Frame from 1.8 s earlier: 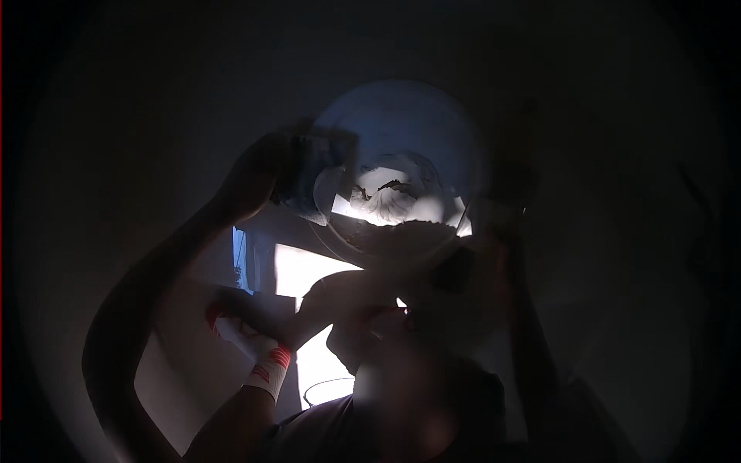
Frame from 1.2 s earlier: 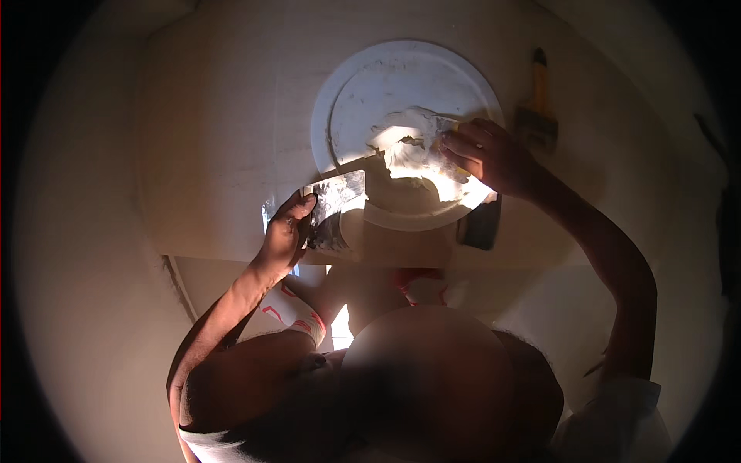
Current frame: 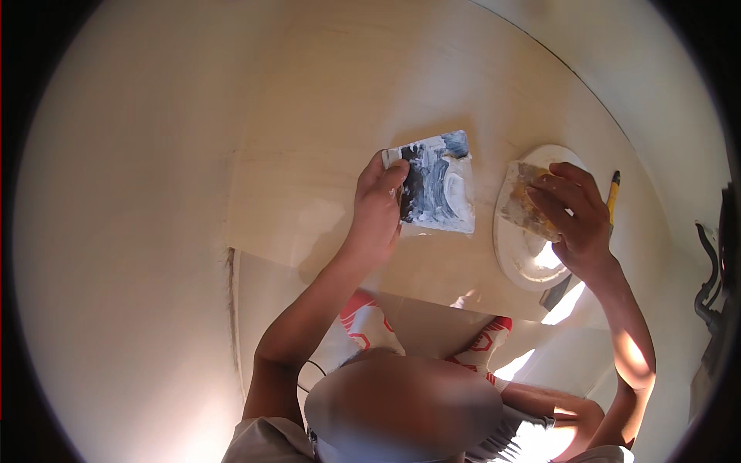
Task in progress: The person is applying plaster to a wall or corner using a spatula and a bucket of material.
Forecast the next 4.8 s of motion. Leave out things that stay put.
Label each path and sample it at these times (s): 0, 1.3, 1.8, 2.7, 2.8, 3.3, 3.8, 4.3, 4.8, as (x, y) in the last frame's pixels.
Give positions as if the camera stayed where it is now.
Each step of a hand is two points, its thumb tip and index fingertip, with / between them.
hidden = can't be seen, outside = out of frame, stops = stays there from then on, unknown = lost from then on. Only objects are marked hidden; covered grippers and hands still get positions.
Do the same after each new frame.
plaster-smeared metal scraper: (433, 183) (493, 116) (463, 155) (487, 130) (490, 129) (492, 141) (470, 142) (474, 177) (518, 126)
yellow plastic spreader: (530, 200) (516, 68) (496, 145) (520, 88) (519, 91) (502, 91) (475, 92) (536, 145) (563, 181)
left hand: (404, 163)/(414, 154) (482, 103)/(479, 105) (453, 141)/(457, 138) (479, 118)/(474, 123) (482, 117)/(477, 122) (482, 125)/(474, 132) (453, 124)/(454, 120) (458, 167)/(465, 169) (510, 134)/(499, 126)
right hand: (553, 212)/(536, 191) (532, 78)/(524, 75) (511, 152)/(499, 141) (526, 96)/(518, 89) (525, 97)/(519, 90) (531, 87)/(531, 85) (481, 108)/(483, 109) (544, 158)/(539, 135) (572, 185)/(564, 180)

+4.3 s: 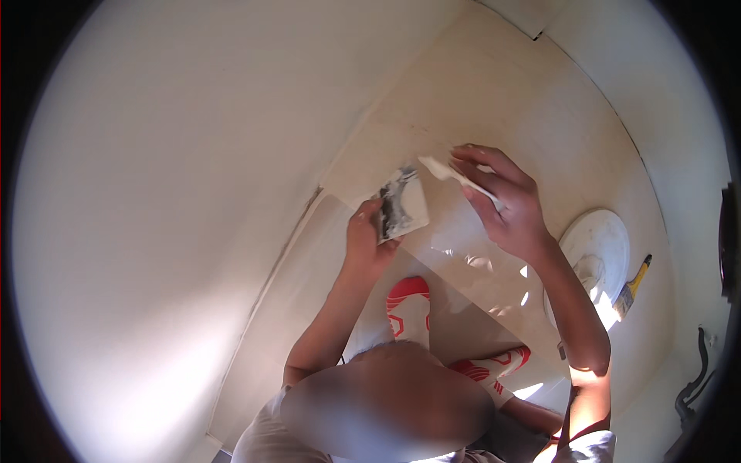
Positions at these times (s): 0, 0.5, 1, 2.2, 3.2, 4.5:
plaster-smeared metal scraper: (401, 204) (436, 137) (414, 155) (433, 170) (514, 237) (437, 118)
yellow plastic spreader: (454, 177) (523, 185) (514, 122) (577, 173) (565, 258) (533, 48)
left hand: (377, 200)/(388, 197) (417, 163)/(407, 145) (391, 153)/(393, 149) (407, 150)/(419, 144) (495, 224)/(504, 223) (412, 108)/(415, 110)
right hand: (472, 189)/(455, 163) (536, 194)/(527, 180) (524, 125)/(518, 126) (581, 185)/(580, 183) (577, 272)/(572, 260) (528, 44)/(530, 48)

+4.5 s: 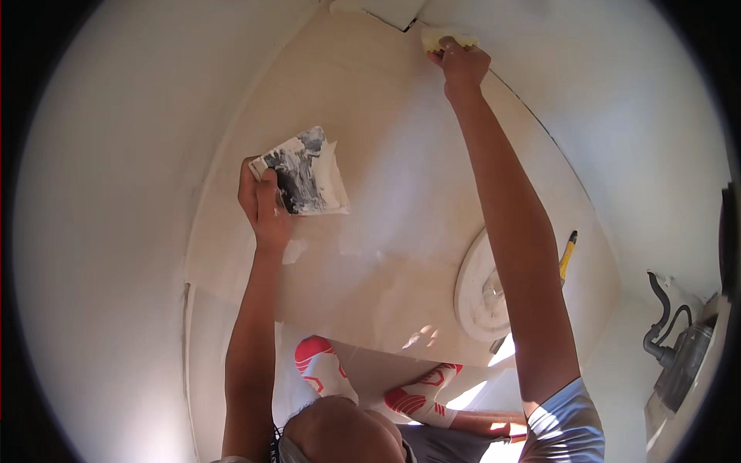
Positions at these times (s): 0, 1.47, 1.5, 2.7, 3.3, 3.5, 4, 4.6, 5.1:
plaster-smeared metal scraper: (304, 176) (399, 226) (407, 238) (480, 309) (490, 285) (484, 278) (485, 262) (492, 255) (490, 251)
yellow plastic spreader: (446, 42) (483, 235) (488, 243) (540, 272) (539, 271) (533, 268) (530, 257) stops
left hand: (266, 172)/(273, 169) (411, 257)/(392, 231) (424, 272)/(405, 245) (522, 243)/(521, 230) (429, 89)/(422, 82) outside outside outside outside
right hand: (439, 37)/(441, 42) (481, 256)/(472, 232) (483, 266)/(472, 239) (535, 293)/(521, 279) (533, 286)/(526, 277) (525, 282)/(523, 273) (526, 268)/(516, 266) (534, 261)/(518, 259) (529, 262)/(519, 260)

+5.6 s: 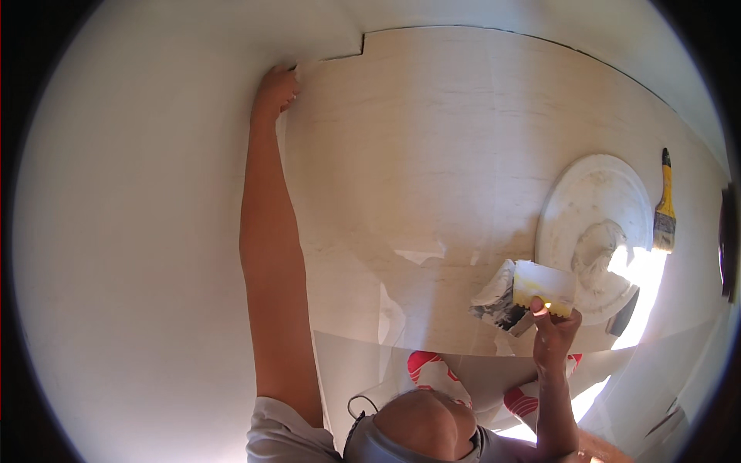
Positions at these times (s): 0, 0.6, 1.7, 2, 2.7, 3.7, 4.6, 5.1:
plaster-smeared metal scraper: (500, 301) (523, 326) (355, 338) (335, 309) (295, 237) (295, 283) (285, 243) (276, 248)
yellow plastic spreader: (543, 288) (573, 308) (406, 344) (354, 275) (280, 94) (343, 252) (281, 92) (271, 106)
left hand: (290, 79)/(294, 81) (288, 157)/(297, 158) (348, 345)/(355, 337) (329, 310)/(333, 306) (279, 250)/(286, 241) (277, 283)/(282, 269) (269, 249)/(272, 234) (261, 257)/(264, 241)
right hand: (535, 302)/(535, 296) (565, 329)/(561, 319) (412, 351)/(414, 334) (361, 276)/(360, 271) (293, 91)/(282, 88) (374, 259)/(333, 258) (296, 97)/(295, 91) (291, 110)/(294, 106)

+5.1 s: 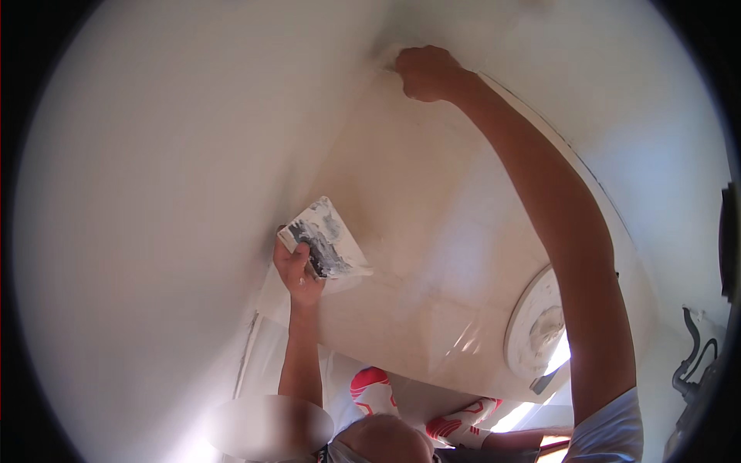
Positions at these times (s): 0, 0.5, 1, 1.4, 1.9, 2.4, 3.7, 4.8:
plaster-smeared metal scraper: (324, 241) (320, 255) (304, 276) (316, 242) (342, 231) (341, 227) (316, 238) (322, 263)
yellow plastic spreader: (393, 58) (397, 46) (364, 253) (391, 229) (400, 69) (426, 66) hidden (374, 265)
left hand: (300, 246)/(305, 221) (290, 263)/(294, 243) (285, 271)/(291, 263) (294, 245)/(298, 214) (320, 225)/(323, 214) (317, 221)/(319, 209) (292, 236)/(297, 221) (305, 257)/(314, 238)
right hand: (416, 81)/(414, 77) (423, 66)/(421, 58) (394, 262)/(362, 256) (419, 223)/(388, 224) (421, 80)/(403, 66) (460, 77)/(440, 71) (394, 63)/(396, 58) (410, 271)/(373, 268)

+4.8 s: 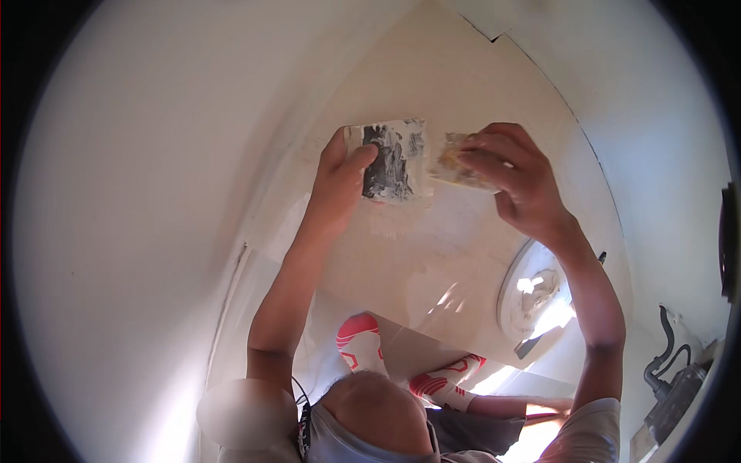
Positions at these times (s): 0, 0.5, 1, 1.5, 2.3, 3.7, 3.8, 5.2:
plaster-smeared metal scraper: (390, 161) (372, 145) (407, 130) (420, 220) (508, 254) (464, 143) (469, 125) (417, 156)
yellow plastic spreader: (463, 161) (499, 44) (487, 16) (586, 192) (560, 265) (551, 61) (555, 50) (517, 40)
left hand: (375, 149)/(382, 133) (346, 141)/(346, 130) (380, 125)/(379, 112) (396, 208)/(410, 196) (495, 242)/(502, 237) (448, 132)/(439, 128) (453, 117)/(444, 112) (396, 146)/(392, 141)
right hand: (494, 174)/(470, 160) (512, 55)/(509, 45) (501, 36)/(499, 31) (596, 213)/(590, 199) (568, 275)/(564, 264) (564, 81)/(555, 63) (570, 70)/(559, 53) (530, 58)/(526, 54)

